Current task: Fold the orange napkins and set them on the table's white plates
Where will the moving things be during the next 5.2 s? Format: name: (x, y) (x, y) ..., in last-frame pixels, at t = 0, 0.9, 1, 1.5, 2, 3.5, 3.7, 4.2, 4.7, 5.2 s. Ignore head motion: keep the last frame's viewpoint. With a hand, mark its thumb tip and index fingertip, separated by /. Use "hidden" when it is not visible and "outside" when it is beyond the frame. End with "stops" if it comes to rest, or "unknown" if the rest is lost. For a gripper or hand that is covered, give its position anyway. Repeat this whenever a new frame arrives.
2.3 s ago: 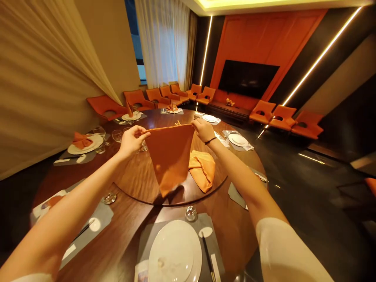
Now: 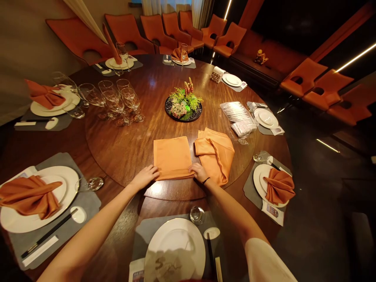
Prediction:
orange cloth napkin: (173, 158) (171, 167) (170, 167) (170, 164) (170, 170) (172, 171) (171, 171) (181, 180) (172, 179) (166, 187)
left hand: (154, 177)/(158, 177) (154, 180)/(155, 179) (154, 180)/(154, 179) (163, 182)/(163, 176) (154, 178)/(154, 173) (162, 177)/(165, 177) (166, 181)/(166, 176) (159, 189)/(173, 182) (166, 184)/(163, 169) (163, 190)/(161, 179)
right hand: (194, 173)/(189, 173) (192, 173)/(188, 171) (191, 173)/(187, 172) (183, 179)/(183, 172) (191, 172)/(189, 170) (187, 173)/(186, 172) (188, 174)/(186, 172) (196, 169)/(196, 166) (170, 196)/(168, 190) (173, 189)/(170, 188)

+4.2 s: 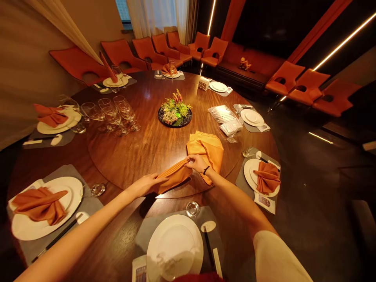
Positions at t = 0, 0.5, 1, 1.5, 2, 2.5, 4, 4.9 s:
orange cloth napkin: (173, 175) (164, 173) (161, 184) (163, 186) (160, 185) (158, 180) (167, 240) (167, 258)
left hand: (155, 185)/(167, 178) (159, 178)/(156, 166) (159, 186)/(157, 178) (160, 189)/(162, 187) (159, 184)/(158, 182) (160, 187)/(161, 186) (172, 240)/(175, 230) (170, 254)/(171, 251)
right hand: (185, 164)/(185, 162) (163, 187)/(161, 182) (168, 185)/(165, 185) (168, 185)/(166, 188) (162, 183)/(162, 183) (162, 179)/(162, 181) (177, 248)/(179, 234) (162, 272)/(171, 258)

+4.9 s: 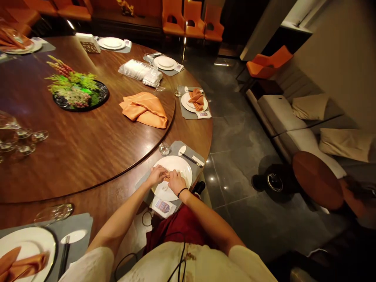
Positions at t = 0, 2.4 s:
right hand: (169, 183)/(169, 174) (95, 141)/(89, 134)

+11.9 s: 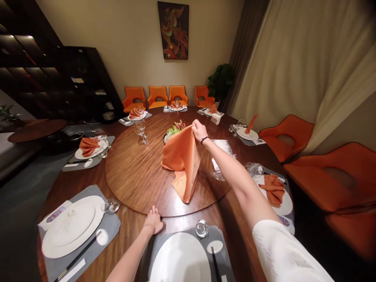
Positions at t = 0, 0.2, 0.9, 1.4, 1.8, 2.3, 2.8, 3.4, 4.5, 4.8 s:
orange cloth napkin: (183, 157) (188, 165) hidden hidden hidden hidden hidden (133, 175) (154, 174) (153, 173)
left hand: (160, 224)/(155, 209) (159, 209)/(158, 202) unknown
right hand: (193, 126)/(192, 128) (185, 136)/(184, 136) unknown

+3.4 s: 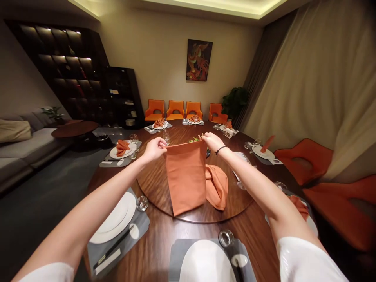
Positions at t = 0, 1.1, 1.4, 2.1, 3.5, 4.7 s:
orange cloth napkin: (187, 176) (181, 181) (180, 180) (180, 179) (179, 187) (177, 191)
left hand: (165, 152)/(166, 146) (168, 199)/(167, 200) (168, 198)/(169, 194) (167, 198)/(170, 200) (165, 195)/(165, 195) (163, 195)/(165, 192)
right hand: (205, 143)/(204, 143) (197, 201)/(197, 200) (195, 197)/(195, 193) (195, 198)/(190, 198) (194, 199)/(193, 198) (192, 192)/(190, 189)

